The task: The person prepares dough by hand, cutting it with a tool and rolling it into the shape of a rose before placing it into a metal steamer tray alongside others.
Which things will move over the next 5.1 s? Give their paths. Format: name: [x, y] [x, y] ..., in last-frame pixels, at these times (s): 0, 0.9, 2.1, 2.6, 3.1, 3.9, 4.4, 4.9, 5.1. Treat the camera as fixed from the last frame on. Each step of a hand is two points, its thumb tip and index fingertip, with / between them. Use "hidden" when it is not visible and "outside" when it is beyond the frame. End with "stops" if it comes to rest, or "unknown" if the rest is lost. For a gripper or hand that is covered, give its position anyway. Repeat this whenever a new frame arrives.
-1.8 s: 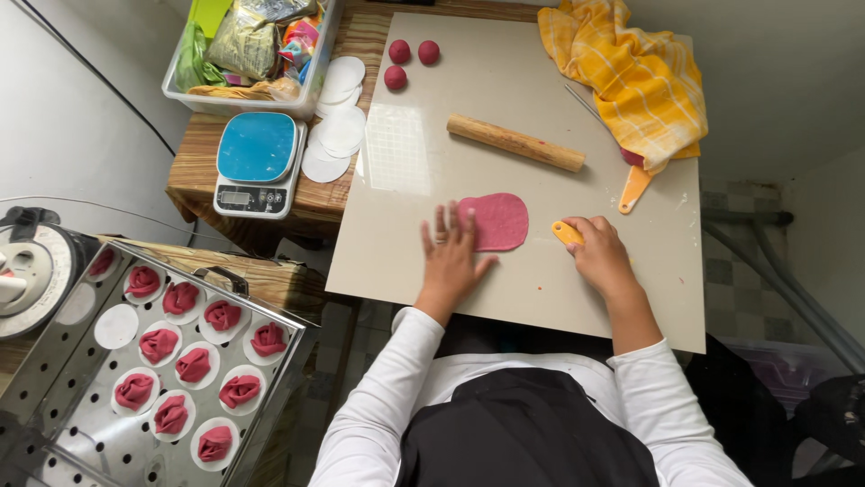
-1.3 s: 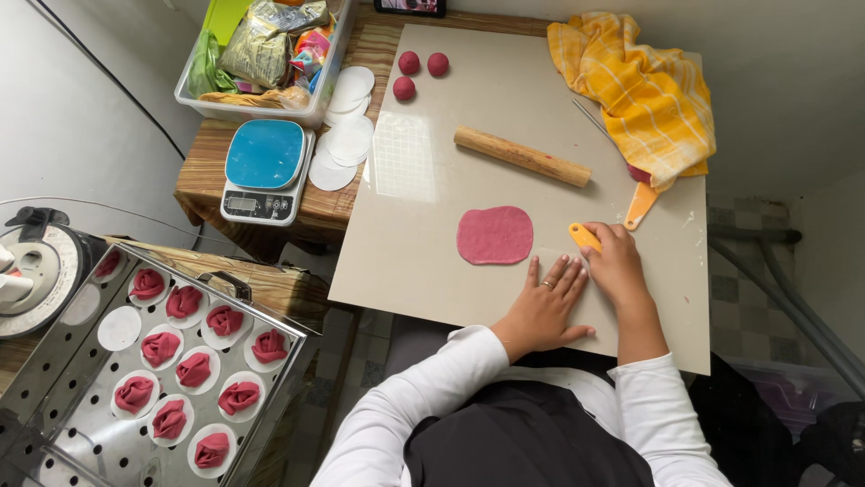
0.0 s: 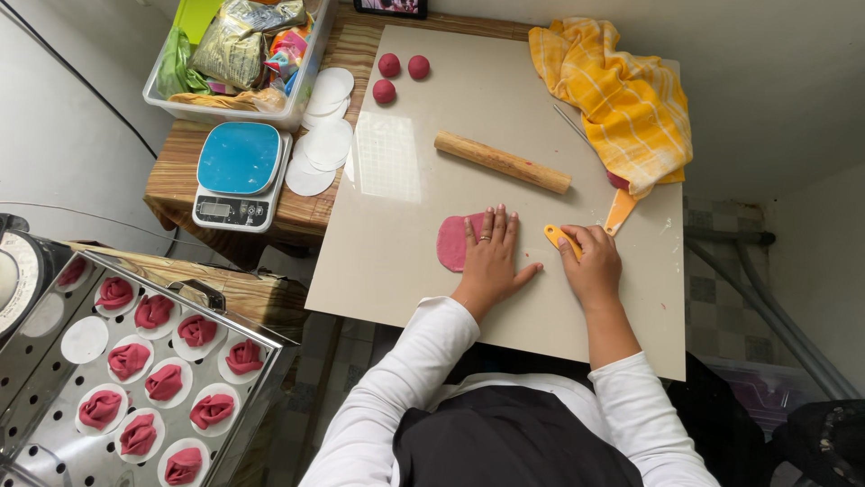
yellow plastic dough scraper: [566, 243] [563, 246] [487, 244] [489, 238] [496, 251] [504, 217] [489, 220] [516, 207] [517, 193]
left hand: [541, 267]/[512, 216] [472, 220]/[441, 192] [444, 201]/[463, 187] [441, 199]/[463, 187] [443, 202]/[466, 191] [437, 200]/[461, 189] [438, 199]/[461, 189] [436, 202]/[460, 190] [420, 200]/[445, 180]
right hand: [561, 239]/[563, 232] [547, 245]/[560, 229] [515, 214]/[491, 243] [507, 221]/[498, 250] [520, 231]/[513, 261] [537, 190]/[511, 222] [503, 188]/[495, 221] [540, 172]/[521, 205] [548, 160]/[522, 184]

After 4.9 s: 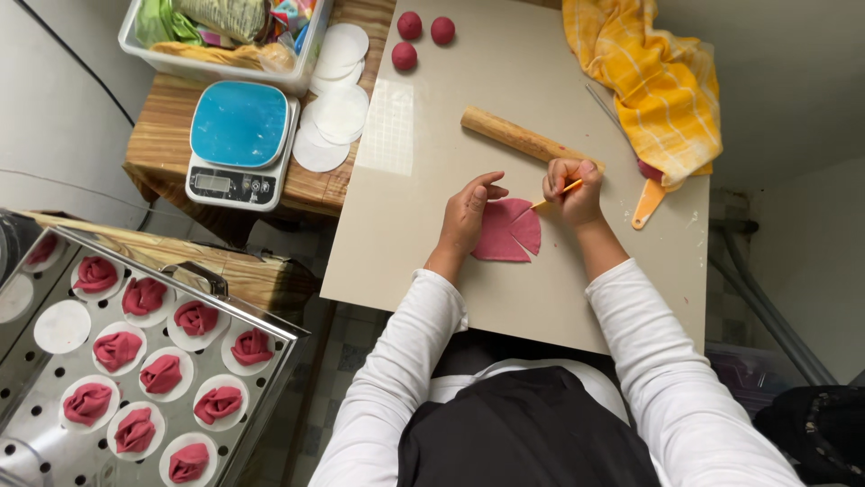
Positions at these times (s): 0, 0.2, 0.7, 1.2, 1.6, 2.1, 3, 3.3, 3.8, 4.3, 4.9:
yellow plastic dough scraper: [557, 193] [564, 180] [495, 204] [489, 199] [484, 192] [487, 190] [493, 188] [513, 195] [488, 210] [479, 213] [462, 212]
left hand: [479, 186]/[501, 174] [466, 185]/[485, 161] [453, 187]/[475, 160] [469, 190]/[482, 159] [465, 190]/[480, 161] [480, 189]/[488, 177] [479, 185]/[481, 176] [458, 161]/[457, 150] [448, 155]/[452, 148] [451, 156]/[456, 151] [426, 152]/[443, 147]
right hand: [589, 158]/[561, 191] [603, 146]/[570, 170] [520, 164]/[516, 199] [509, 161]/[507, 194] [506, 143]/[502, 178] [502, 141]/[499, 176] [476, 189]/[475, 182] [498, 193]/[497, 188] [480, 211]/[477, 208] [472, 213]/[473, 216] [447, 213]/[445, 213]

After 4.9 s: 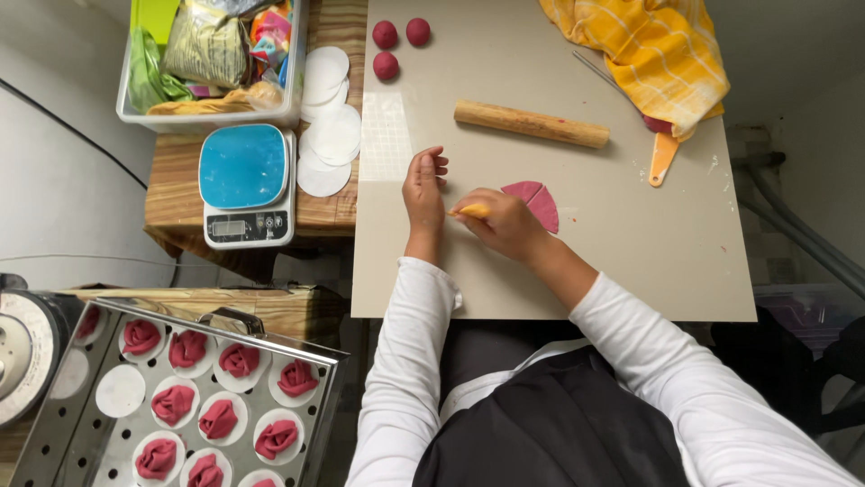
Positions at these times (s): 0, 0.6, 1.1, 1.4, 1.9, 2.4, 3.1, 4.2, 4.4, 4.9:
yellow plastic dough scraper: [470, 211] [531, 220] [521, 227] [515, 220] [512, 222] [515, 229] [543, 254] [621, 179] stops
left hand: [423, 159]/[439, 150] [426, 153]/[442, 146] [429, 154]/[445, 148] [431, 155]/[447, 150] [432, 156]/[448, 151] [434, 156]/[450, 151] [440, 155]/[451, 149] [516, 194]/[512, 186] [518, 196]/[515, 189] [527, 203]/[526, 194]
right hand: [455, 214]/[454, 215] [518, 219]/[533, 211] [512, 224]/[520, 224] [508, 225]/[512, 224] [505, 226]/[510, 225] [506, 232]/[511, 232] [520, 255]/[529, 251] [551, 193]/[556, 175] [539, 189]/[542, 176] [536, 196]/[544, 194]

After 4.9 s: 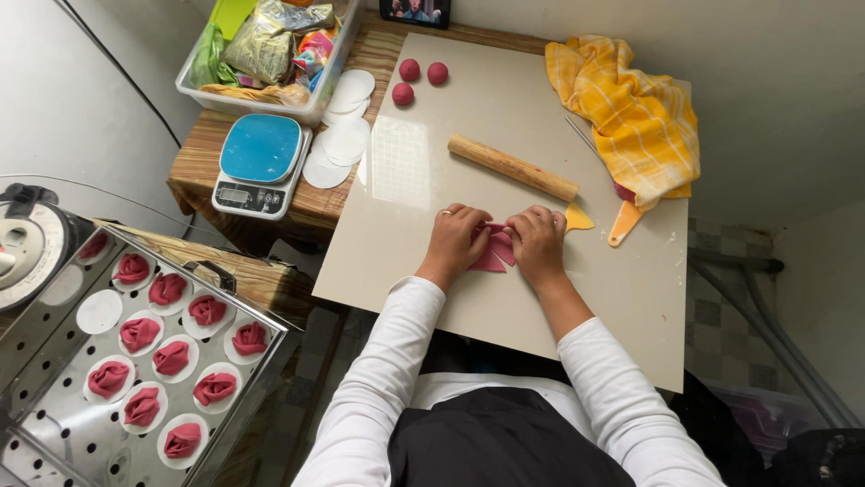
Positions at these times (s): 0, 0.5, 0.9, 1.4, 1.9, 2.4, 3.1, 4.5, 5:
left hand: [488, 230]/[488, 221] [486, 230]/[488, 228] [486, 230]/[488, 227] [481, 234]/[485, 228] [469, 230]/[472, 226] [470, 232]/[473, 228] [469, 238]/[474, 229] [470, 239]/[475, 225] [460, 230]/[464, 223]
right hand: [501, 228]/[509, 228] [495, 231]/[494, 222] [500, 230]/[497, 230] [496, 231]/[501, 225] [480, 229]/[481, 227] [483, 227]/[490, 225] [482, 236]/[489, 228] [491, 240]/[494, 229] [485, 273]/[491, 264]

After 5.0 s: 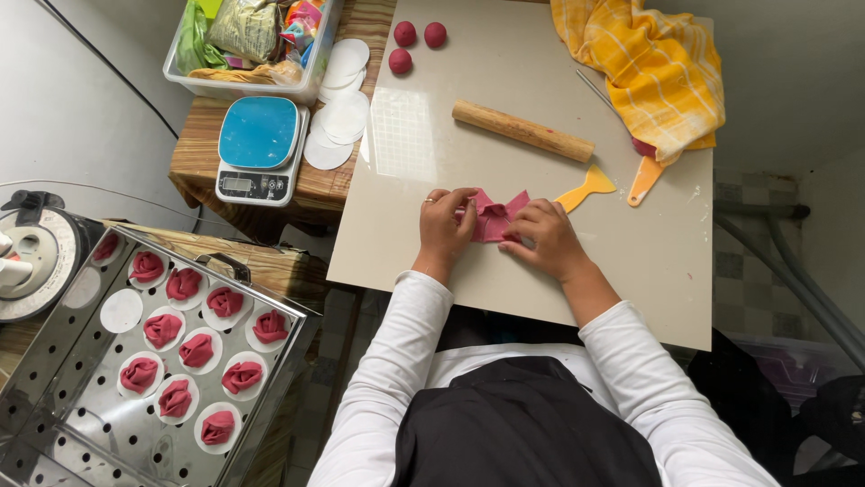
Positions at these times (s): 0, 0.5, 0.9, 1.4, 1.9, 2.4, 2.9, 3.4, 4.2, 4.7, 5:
flattened pink dough piece: [495, 216] [499, 209] [499, 210] [500, 208] [498, 207] [491, 203] [486, 203] stops
left hand: [472, 201]/[477, 193] [506, 225]/[497, 217] [491, 216]/[493, 208] [491, 218]/[493, 214] [487, 218]/[489, 218] [482, 220]/[486, 218] [479, 217]/[476, 196] [454, 219]/[451, 214] [472, 204]/[470, 195] [476, 206]/[475, 191] [473, 201]/[472, 185]
right hand: [501, 243]/[507, 233] [508, 220]/[513, 217] [510, 219]/[510, 211] [516, 208]/[513, 205] [510, 205]/[508, 205] [511, 205]/[506, 202] [518, 204]/[510, 201] [485, 238]/[486, 233] [475, 232]/[489, 226] [479, 227]/[489, 225] [481, 228]/[490, 224]

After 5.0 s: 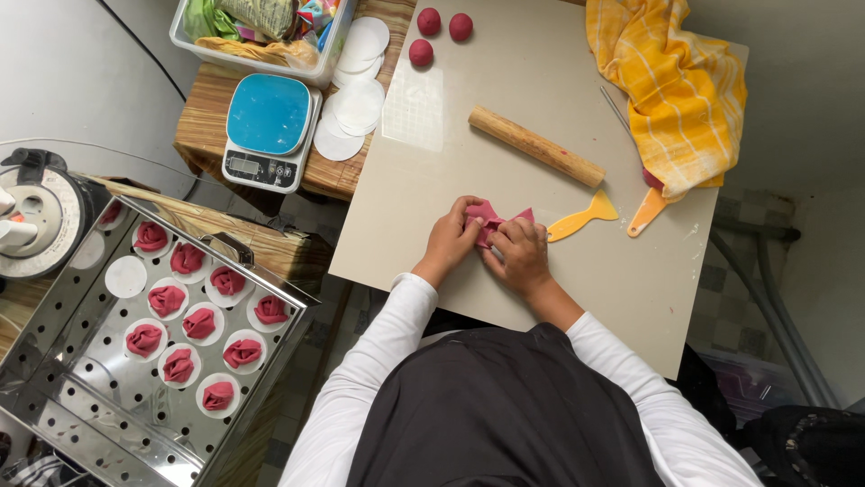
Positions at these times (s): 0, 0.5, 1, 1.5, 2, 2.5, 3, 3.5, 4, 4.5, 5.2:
left hand: [479, 221]/[481, 204] [476, 209]/[478, 201] [492, 211]/[482, 201] [480, 216]/[485, 204] [485, 215]/[485, 214] [490, 220]/[488, 222] stops
right hand: [484, 247]/[493, 245] [489, 246]/[496, 245] [493, 245]/[502, 244] [494, 241]/[501, 239] [498, 239]/[505, 235] [499, 240]/[509, 230] stops

